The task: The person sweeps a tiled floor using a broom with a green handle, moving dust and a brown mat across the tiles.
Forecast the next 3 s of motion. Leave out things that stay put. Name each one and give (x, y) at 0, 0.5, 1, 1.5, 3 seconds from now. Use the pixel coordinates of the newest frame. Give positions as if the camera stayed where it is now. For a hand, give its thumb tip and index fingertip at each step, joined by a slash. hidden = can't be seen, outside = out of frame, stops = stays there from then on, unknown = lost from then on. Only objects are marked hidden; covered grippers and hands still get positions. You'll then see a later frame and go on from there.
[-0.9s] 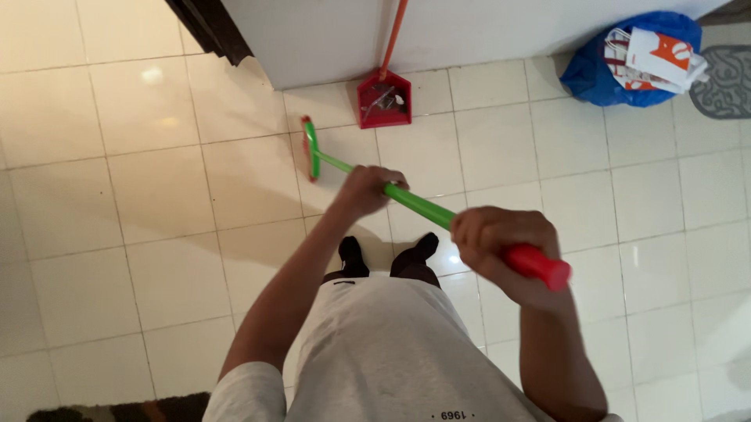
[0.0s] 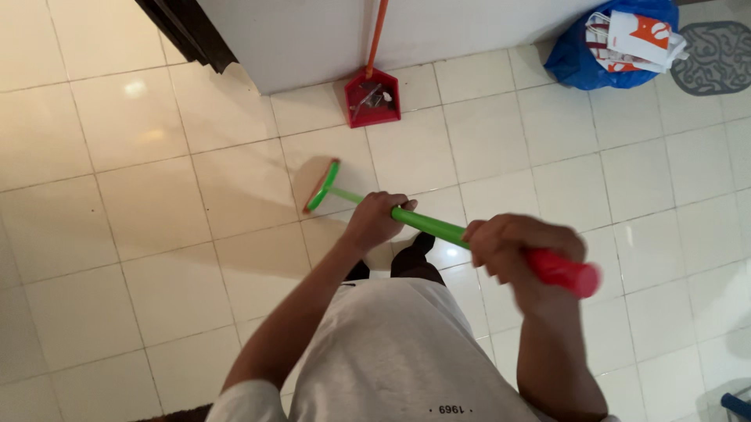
broom with green handle and red bristles: (401, 215) (372, 215) (473, 179) (546, 188) (581, 108)
left hand: (415, 207)/(406, 216) (369, 209)/(364, 212) (466, 158)/(467, 154) (530, 182)/(514, 197) (563, 107)/(540, 116)
right hand: (490, 235)/(490, 257) (461, 141)/(460, 171) (529, 204)/(540, 215) (674, 189)/(690, 188) (628, 159)/(663, 164)

